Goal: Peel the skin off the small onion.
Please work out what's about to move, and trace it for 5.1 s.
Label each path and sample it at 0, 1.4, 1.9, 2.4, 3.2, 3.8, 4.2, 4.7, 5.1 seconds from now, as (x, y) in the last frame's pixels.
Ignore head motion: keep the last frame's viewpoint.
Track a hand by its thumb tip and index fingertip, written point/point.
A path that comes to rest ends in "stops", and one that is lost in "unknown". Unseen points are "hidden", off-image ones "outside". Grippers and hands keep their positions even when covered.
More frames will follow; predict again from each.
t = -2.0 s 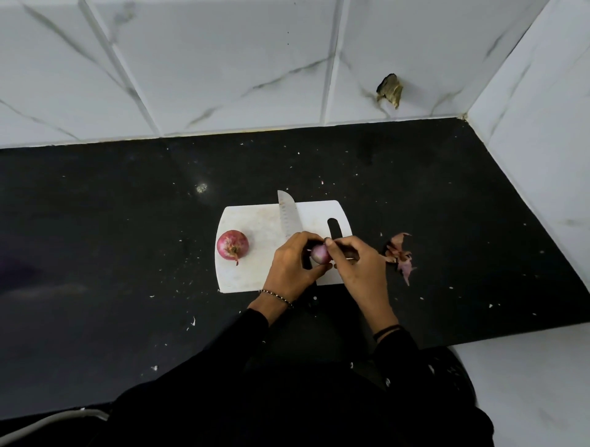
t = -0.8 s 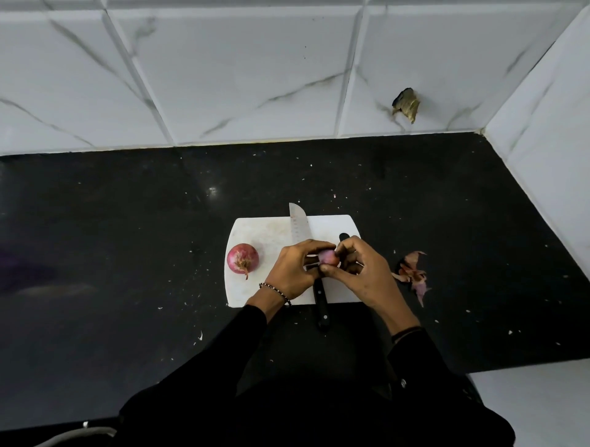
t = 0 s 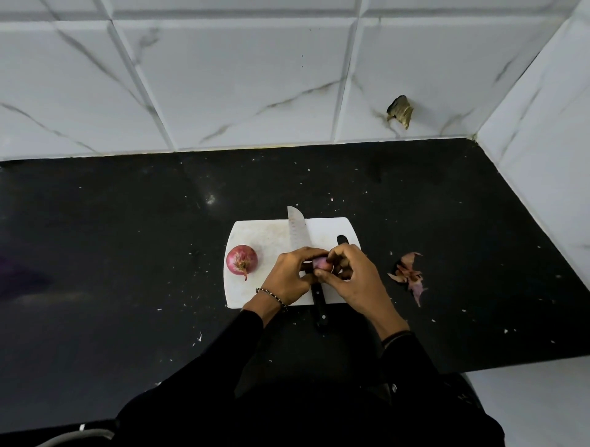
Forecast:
small pink onion: (322, 264) (319, 267) (319, 265) (324, 264) (329, 259) (327, 257) (318, 255) (330, 258) (335, 262)
orange-pink piece of onion skin: hidden hidden hidden hidden hidden hidden (333, 252) (354, 256) (391, 266)
left hand: (318, 275)/(327, 251) (324, 277)/(325, 251) (323, 275)/(323, 249) (329, 269)/(326, 248) (334, 259)/(326, 246) (333, 263)/(327, 253) (328, 254)/(318, 255) (335, 273)/(325, 253) (341, 274)/(332, 249)
right hand: (316, 271)/(327, 262) (326, 264)/(325, 261) (332, 265)/(329, 259) (326, 262)/(333, 262) (333, 259)/(342, 257) (341, 248)/(339, 249) (343, 246)/(344, 249) (364, 251)/(364, 250) (400, 267)/(407, 261)

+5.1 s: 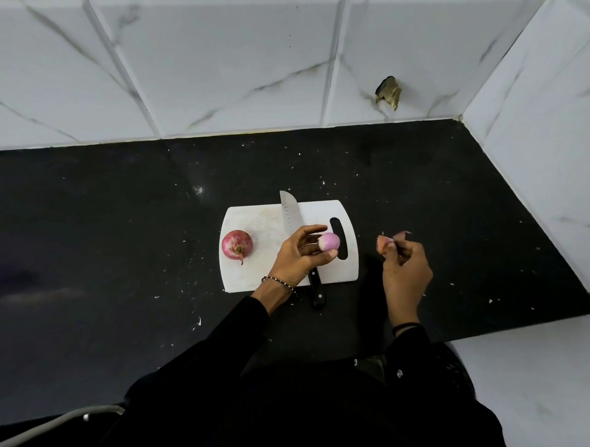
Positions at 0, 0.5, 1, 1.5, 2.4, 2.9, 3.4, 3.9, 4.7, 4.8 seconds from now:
left hand: (335, 254)/(326, 231) (336, 251)/(328, 233) (334, 253)/(323, 238) (325, 237)/(329, 235) (323, 233)/(327, 234) (313, 224)/(321, 233) (326, 250)/(325, 233) (326, 250)/(324, 242) (324, 243)/(322, 239) (325, 243)/(321, 233)
right hand: (392, 245)/(398, 239) (371, 239)/(374, 236) (337, 236)/(339, 238) (343, 237)/(340, 235) (336, 241)/(336, 233) (321, 253)/(324, 231) (333, 244)/(333, 235) (334, 243)/(331, 229) (339, 243)/(336, 233) (332, 246)/(333, 234)

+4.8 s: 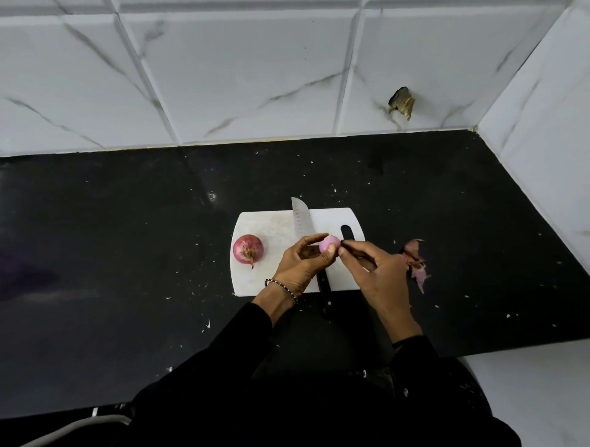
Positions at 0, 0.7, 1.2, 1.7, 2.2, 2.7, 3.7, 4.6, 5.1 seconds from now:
small pink onion: (330, 245) (335, 249) (335, 252) (340, 253) (344, 249) (340, 253) stops
pink-purple piece of onion skin: hidden hidden hidden hidden hidden (353, 253) (365, 252) (407, 258) (406, 258)
left hand: (336, 249)/(332, 240) (341, 254)/(338, 246) (342, 258)/(338, 247) (345, 257)/(345, 249) (346, 249)/(350, 245) (347, 252)/(345, 245) (343, 250)/(348, 251) (337, 245)/(343, 251) (337, 245)/(345, 253)
right hand: (343, 252)/(344, 241) (344, 255)/(349, 251) (349, 254)/(347, 248) (345, 255)/(353, 254) (359, 247)/(357, 243) (356, 254)/(356, 250) (375, 254)/(375, 250) (417, 258)/(420, 251) (414, 259)/(423, 252)

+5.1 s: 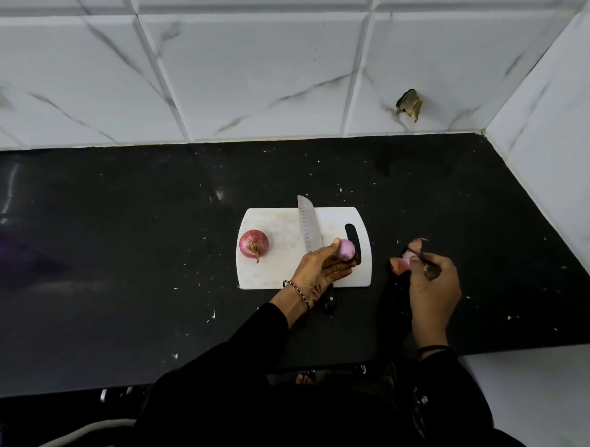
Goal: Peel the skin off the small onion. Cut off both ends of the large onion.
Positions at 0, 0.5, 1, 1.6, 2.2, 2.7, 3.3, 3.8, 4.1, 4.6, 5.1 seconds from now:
small pink onion: (345, 250) (346, 251) (332, 246) (293, 228) (256, 213) stops
large red onion: (254, 243) (254, 243) (254, 243) (259, 240) (256, 241) (255, 240) (273, 248) (286, 253) (290, 252) (296, 250) (291, 254)
black-handled kitchen knife: (312, 238) (312, 238) (312, 238) (312, 238) (312, 238) (312, 238) (312, 238) (313, 239) (322, 240) (321, 245) (308, 250)
left hand: (341, 242)/(348, 250) (344, 242)/(349, 248) (331, 240)/(323, 239) (271, 239)/(266, 226) (267, 250)/(249, 230) (267, 251)/(250, 229) (291, 254)/(267, 237) (298, 267)/(283, 239) (300, 268)/(290, 235) (304, 265)/(293, 233) (304, 269)/(287, 242)
right hand: (416, 258)/(426, 251) (348, 259)/(359, 243) (326, 255)/(336, 234) (286, 238)/(295, 217) (255, 221)/(261, 203) (257, 225)/(267, 204) (298, 241)/(304, 232) (315, 259)/(328, 256) (320, 257)/(330, 256) (325, 259)/(325, 276) (318, 266)/(318, 276)

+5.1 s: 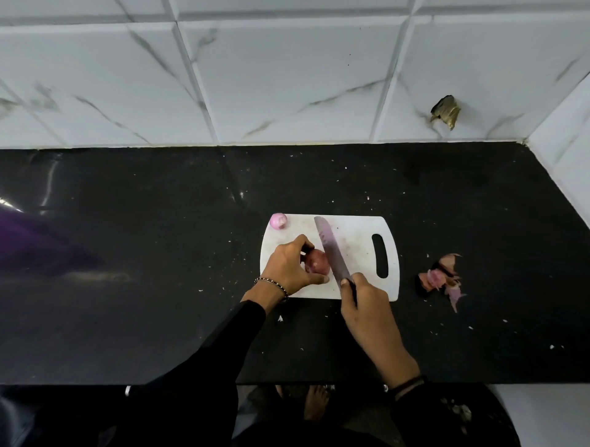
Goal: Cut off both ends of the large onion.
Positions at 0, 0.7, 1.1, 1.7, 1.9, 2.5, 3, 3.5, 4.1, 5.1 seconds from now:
large red onion: (316, 263) (327, 258) (325, 255) (327, 256) (328, 256) (328, 254) (332, 254) stops
black-handled kitchen knife: (336, 263) (347, 262) (344, 259) (349, 254) (346, 251) (338, 247) (340, 242) (344, 254) (349, 273) (344, 274)
left hand: (329, 280)/(313, 250) (336, 272)/(328, 242) (334, 270)/(324, 252) (332, 270)/(327, 244) (334, 270)/(328, 246) (334, 269)/(327, 250) (333, 262)/(327, 253) (336, 268)/(330, 250) (335, 271)/(330, 258) (335, 270)/(330, 251)
right hand: (344, 278)/(344, 288) (354, 282)/(353, 290) (347, 278)/(348, 289) (350, 274)/(348, 285) (349, 277)/(349, 286) (345, 285)/(345, 272) (345, 274)/(347, 261) (347, 290)/(349, 276) (347, 303)/(349, 304) (338, 303)/(344, 299)

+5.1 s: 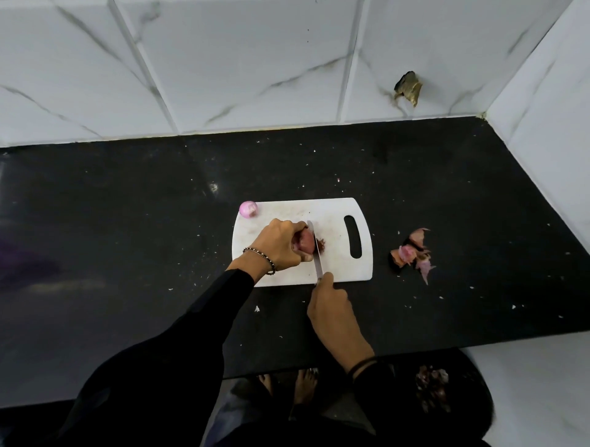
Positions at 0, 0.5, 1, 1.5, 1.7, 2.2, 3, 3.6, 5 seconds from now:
large red onion: (305, 241) (299, 243) (290, 249) (285, 250) (290, 251) (293, 251) (294, 247) (296, 249) (303, 245)
black-handled kitchen knife: (316, 258) (316, 253) (326, 254) (331, 255) (326, 255) (324, 251) (313, 249) stops
left hand: (309, 255)/(303, 236) (307, 261)/(300, 230) (292, 271)/(288, 235) (294, 269)/(284, 237) (300, 270)/(289, 238) (300, 272)/(294, 237) (298, 265)/(294, 232) (302, 269)/(297, 233) (303, 257)/(296, 245)
right hand: (314, 288)/(320, 283) (316, 282)/(320, 276) (326, 269)/(327, 281) (333, 272)/(333, 284) (327, 272)/(329, 284) (326, 269)/(326, 283) (316, 271)/(317, 282) (312, 271)/(313, 281) (321, 285)/(319, 280)

